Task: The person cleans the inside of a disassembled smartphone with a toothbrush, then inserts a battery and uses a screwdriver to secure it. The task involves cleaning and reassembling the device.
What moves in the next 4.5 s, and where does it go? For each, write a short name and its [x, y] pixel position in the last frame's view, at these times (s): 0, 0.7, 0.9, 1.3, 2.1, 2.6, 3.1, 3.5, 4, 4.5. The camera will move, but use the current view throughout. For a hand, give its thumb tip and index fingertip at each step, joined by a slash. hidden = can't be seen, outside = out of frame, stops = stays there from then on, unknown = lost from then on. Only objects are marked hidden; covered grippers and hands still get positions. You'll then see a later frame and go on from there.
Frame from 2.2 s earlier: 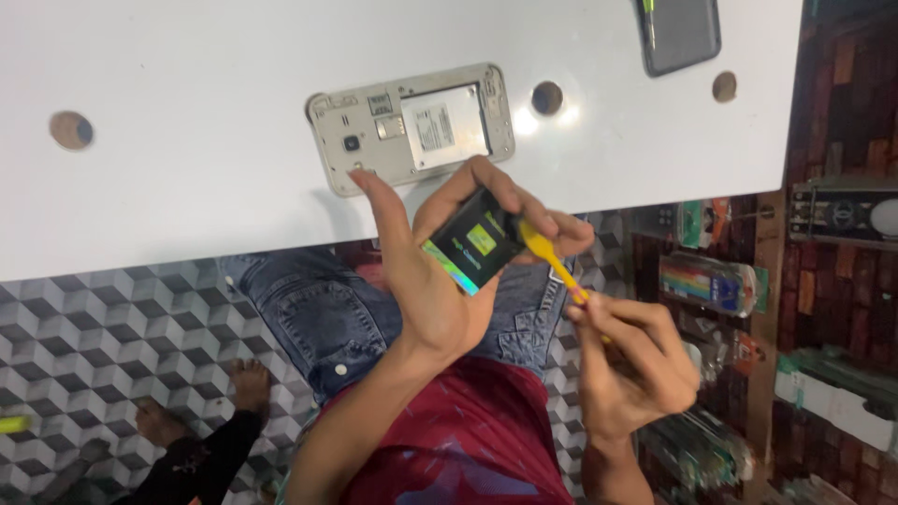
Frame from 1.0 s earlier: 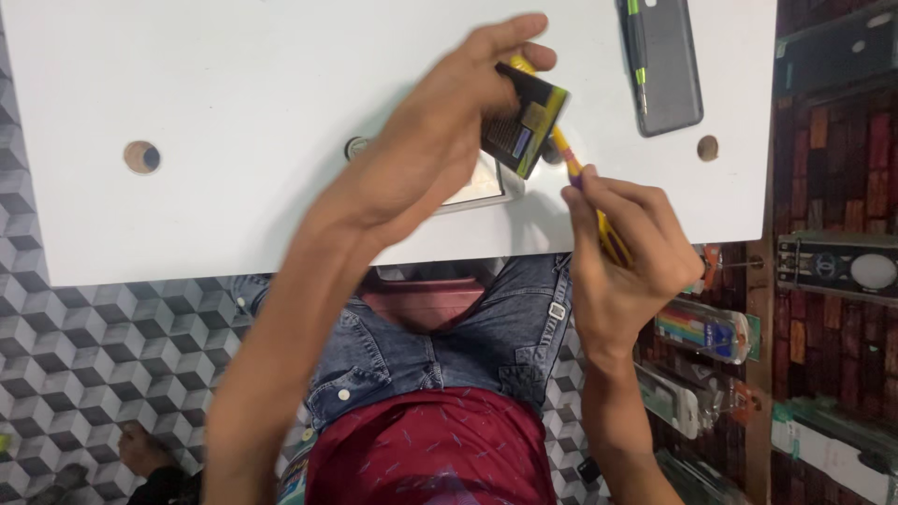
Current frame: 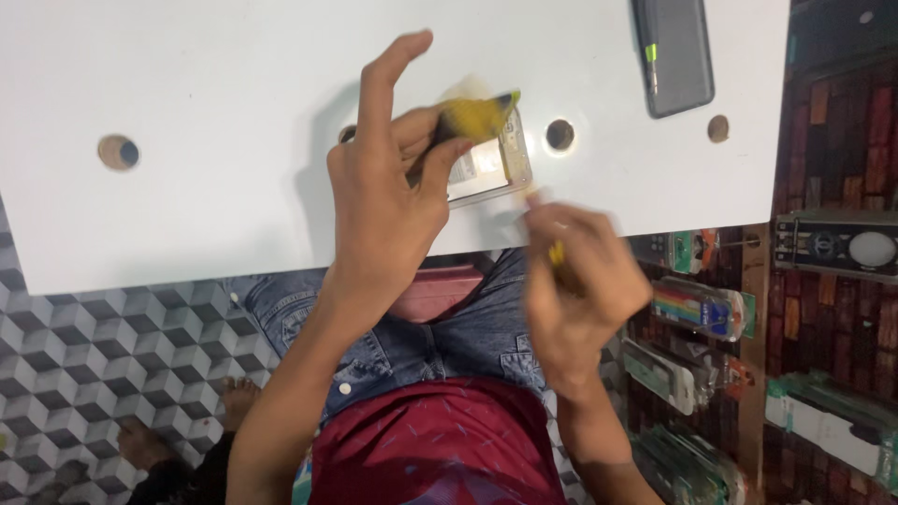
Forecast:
black phone battery with yellow stripe: [474, 118] [472, 119] [487, 118] [471, 102] [476, 113] [482, 111] [447, 122] [441, 110] [410, 87] [459, 122]
yellow and purple toothbrush: [530, 201] [521, 196] [528, 183] [532, 195] [589, 145] [583, 183] [530, 191] [568, 197] [566, 29] [558, 16]
left hand: [447, 146]/[418, 48] [440, 131]/[463, 66] [499, 189]/[477, 52] [497, 175]/[452, 54] [468, 162]/[482, 20] [453, 159]/[473, 30] [430, 151]/[424, 30] [380, 144]/[407, 25] [369, 78]/[372, 34] [462, 137]/[429, 56]
right hand: [520, 226]/[520, 213] [531, 216]/[536, 204] [531, 223]/[534, 203] [542, 228]/[538, 209] [621, 171]/[618, 152] [607, 189]/[600, 178] [567, 200]/[567, 188] [583, 214]/[581, 200] [602, 80]/[599, 51] [515, 143]/[543, 81]

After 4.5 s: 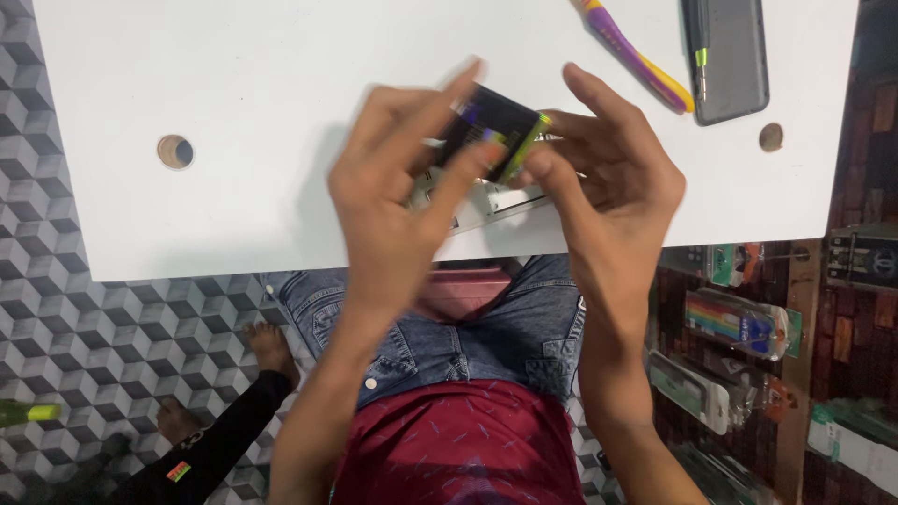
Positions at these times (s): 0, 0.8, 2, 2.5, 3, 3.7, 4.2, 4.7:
black phone battery with yellow stripe: [495, 135] [605, 163] [506, 181] [500, 179] [499, 173] [494, 157] [482, 157] [480, 167]
silver smartphone with open back: [480, 189] [480, 189] [466, 189] [455, 178] [468, 166] [468, 148] [459, 145] [449, 139]
left hand: [499, 150]/[470, 71] [462, 269]/[395, 125] [461, 248]/[447, 162] [457, 240]/[466, 175] [441, 225]/[478, 189] [478, 226]/[482, 170] [508, 220]/[494, 185] [470, 200]/[481, 172]
right hand: [550, 156]/[582, 94] [637, 136]/[657, 103] [545, 218]/[507, 218] [542, 204]/[516, 170] [527, 221]/[523, 167] [537, 199]/[531, 161] [540, 194]/[526, 150] [678, 16]/outside

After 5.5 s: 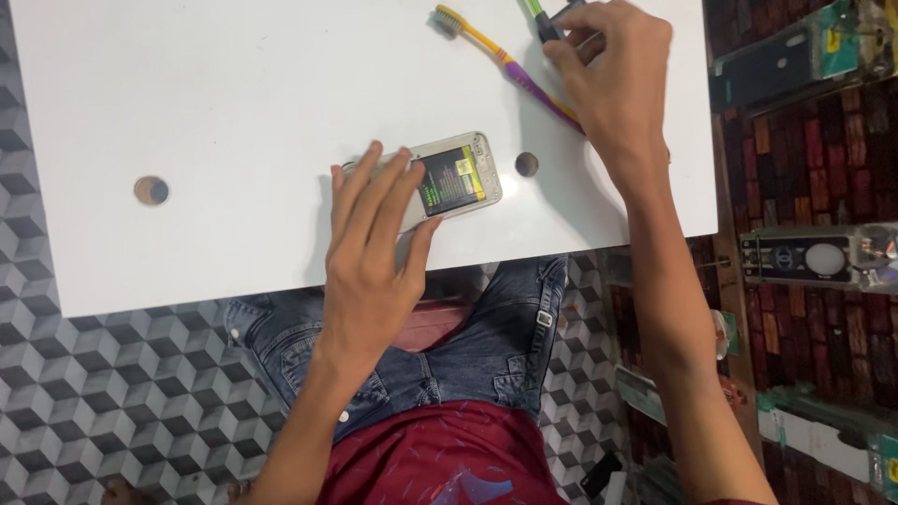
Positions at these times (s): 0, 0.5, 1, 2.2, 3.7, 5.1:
silver smartphone with open back: [418, 184] [417, 196] [402, 203] [388, 208] stops
green and black screwdriver: [547, 28] [544, 41] [601, 123] [514, 216] [514, 208] [516, 204]
left hand: [431, 223]/[417, 169] [450, 246]/[412, 160] [457, 258]/[455, 211] [427, 247]/[442, 221] [437, 256]/[430, 217] [443, 275]/[432, 226]
right hand: [554, 51]/[564, 29] [546, 51]/[561, 45] [579, 118]/[655, 53] [475, 234]/[536, 196] [488, 217]/[532, 181] [493, 208]/[554, 167]

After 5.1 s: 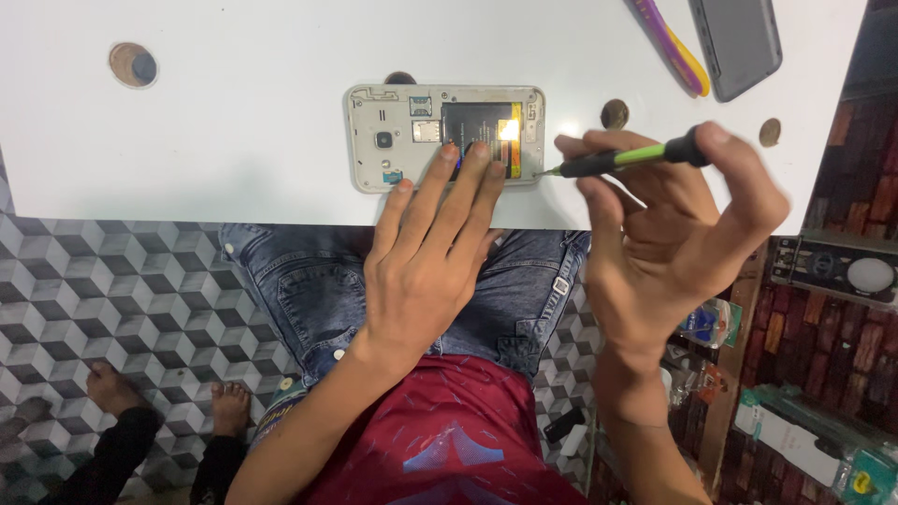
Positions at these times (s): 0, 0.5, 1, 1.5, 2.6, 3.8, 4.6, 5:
silver smartphone with open back: [445, 137] [444, 138] [442, 139] [444, 140] [449, 133] [462, 111] stops
green and black screwdriver: [622, 159] [624, 146] [625, 156] [624, 155] [623, 154] [658, 140] stops
left hand: [489, 228]/[492, 168] [490, 231]/[494, 169] [492, 228]/[494, 168] [495, 229]/[496, 169] [509, 242]/[501, 161] [518, 244]/[516, 140] stops
right hand: [591, 158]/[720, 115] [593, 155]/[688, 126] [593, 166]/[711, 137] [572, 179]/[691, 148] [587, 171]/[711, 137] [612, 135]/[756, 125] [609, 143]/[746, 135] [610, 148]/[744, 132]

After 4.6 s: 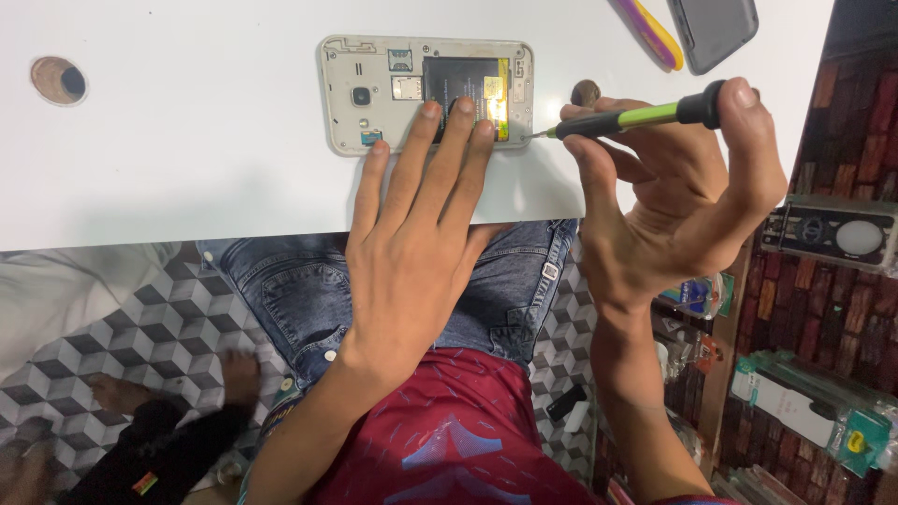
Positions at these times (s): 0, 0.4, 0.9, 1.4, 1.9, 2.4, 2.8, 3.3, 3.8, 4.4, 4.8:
silver smartphone with open back: [427, 95] [427, 94] [428, 93] [428, 89] [426, 78] [428, 76] [430, 74] [427, 73] [427, 72] [440, 74] [442, 73]
green and black screwdriver: [627, 119] [625, 117] [645, 69] [615, 50] [637, 61] [643, 61] [642, 66] [633, 101] [645, 89] [638, 99] [625, 66]
left hand: [496, 233]/[484, 127] [498, 230]/[486, 126] [504, 227]/[486, 122] [505, 228]/[486, 114] [520, 250]/[482, 103] [523, 245]/[486, 101] [521, 241]/[486, 101] [519, 240]/[485, 103] [516, 238]/[484, 100] [452, 141]/[427, 33] [448, 138]/[430, 35]
right hand: [582, 125]/[721, 109] [583, 130]/[719, 106] [598, 96]/[761, 33] [603, 77]/outside [620, 65]/[809, 6] [616, 75]/[789, 27] [605, 86]/[788, 36] [558, 107]/[730, 93] [585, 101]/[770, 80] [559, 98]/[732, 77] [587, 96]/[716, 37]

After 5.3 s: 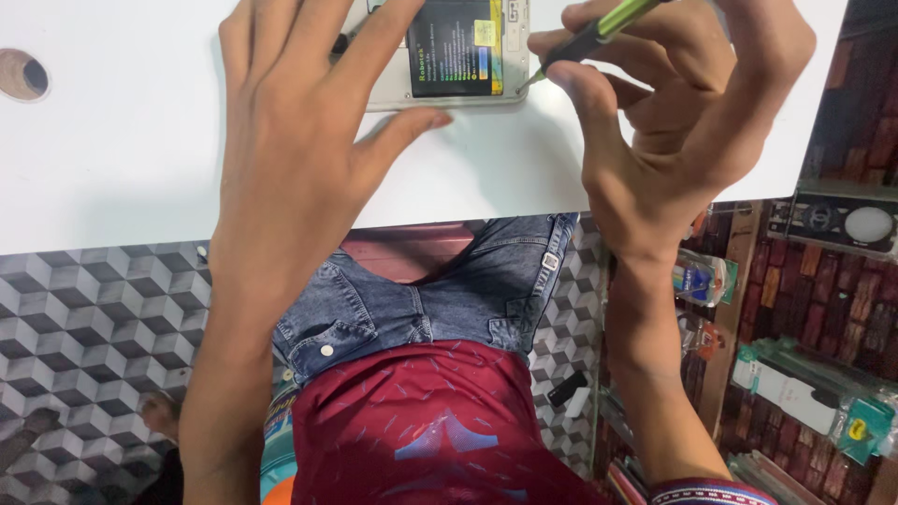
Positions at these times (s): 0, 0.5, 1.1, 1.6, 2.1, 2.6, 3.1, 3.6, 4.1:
black phone battery with yellow stripe: [455, 46] [455, 46] hidden hidden hidden hidden outside outside outside
silver smartphone with open back: [413, 45] [415, 42] outside outside outside outside outside outside outside
green and black screwdriver: [612, 22] [644, 25] [752, 9] [786, 60] outside outside outside outside [634, 53]
left hand: [432, 124]/[409, 2] [455, 123]/[441, 14] [394, 22]/[418, 13] outside outside outside outside [409, 6]/outside [427, 43]/outside
right hand: [547, 55]/outside [600, 43]/outside [686, 45]/outside [711, 78]/outside [732, 24]/outside [739, 2]/outside outside outside [571, 94]/outside

